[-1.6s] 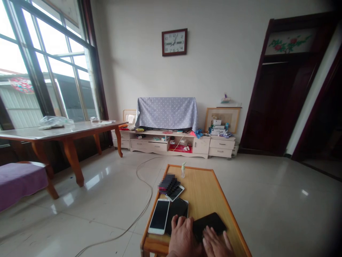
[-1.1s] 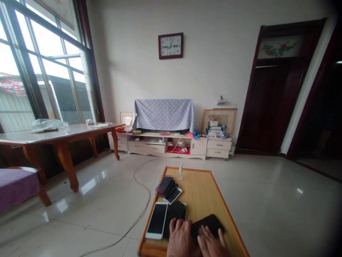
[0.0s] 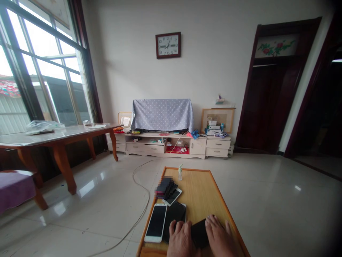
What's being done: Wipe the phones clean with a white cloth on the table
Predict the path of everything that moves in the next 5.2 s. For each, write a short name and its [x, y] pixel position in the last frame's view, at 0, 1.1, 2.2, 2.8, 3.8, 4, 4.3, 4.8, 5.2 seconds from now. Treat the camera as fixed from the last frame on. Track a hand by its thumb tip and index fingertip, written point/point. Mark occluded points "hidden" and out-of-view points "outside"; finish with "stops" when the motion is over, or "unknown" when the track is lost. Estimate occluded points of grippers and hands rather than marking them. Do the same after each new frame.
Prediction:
black phone with a sticker on its back: [205, 231] [205, 231] [205, 231] [209, 229] [212, 227] [212, 229] [212, 233] stops
small white cloth: hidden hidden hidden [220, 224] [227, 221] [222, 226] [217, 226] [217, 228] [217, 230]
left hand: [198, 247]/[193, 227] [193, 238]/[193, 224] [200, 248]/[197, 228] [206, 251]/[199, 233] [195, 222]/[197, 230] [195, 222]/[197, 230] [195, 227]/[199, 232] [208, 244]/[200, 232] [209, 252]/[198, 225]
right hand: [205, 229]/[202, 222] [196, 238]/[190, 227] [207, 250]/[202, 236] [222, 225]/[218, 220] [232, 215]/[227, 211] [226, 220]/[221, 216] [221, 225]/[218, 227] [219, 227]/[217, 230] [227, 225]/[221, 218]

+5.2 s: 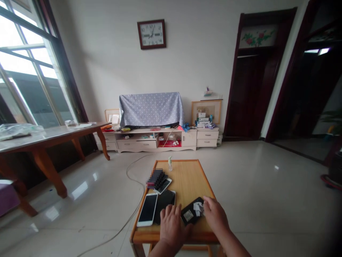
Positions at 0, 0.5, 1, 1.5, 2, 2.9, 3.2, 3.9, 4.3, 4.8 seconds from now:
small white cloth: [198, 208] [197, 206] [193, 207] [192, 205] [190, 202] [199, 201] [188, 213] [196, 208] [186, 213] [184, 212]
left hand: [191, 226]/[183, 207] [188, 228]/[181, 206] [185, 226]/[180, 205] [183, 224]/[179, 205] [184, 223]/[177, 202] [184, 224]/[179, 204] [183, 224]/[180, 206] [184, 224]/[180, 207] stops
right hand: [206, 203]/[203, 198] [195, 215]/[195, 206] [192, 213]/[192, 205] [189, 212]/[191, 205] [186, 210]/[187, 204] [194, 210]/[195, 204] [189, 219]/[187, 211] [192, 213]/[193, 209] [183, 219]/[183, 214] [184, 221]/[182, 214]

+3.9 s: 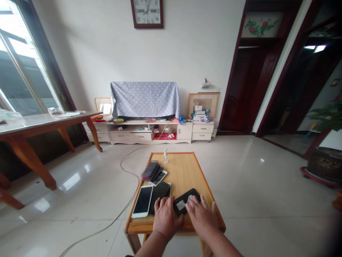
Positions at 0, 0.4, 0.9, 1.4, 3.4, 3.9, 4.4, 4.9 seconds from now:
small white cloth: [191, 199] [182, 204] [180, 203] [175, 205] hidden hidden [177, 205] [178, 196]
right hand: [188, 205]/[189, 200] [179, 211]/[178, 205] [179, 212]/[178, 205] [174, 211]/[173, 205] unknown

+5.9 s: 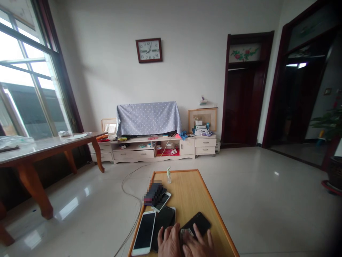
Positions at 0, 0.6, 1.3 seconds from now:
small white cloth: [188, 223] [194, 215] [183, 226]

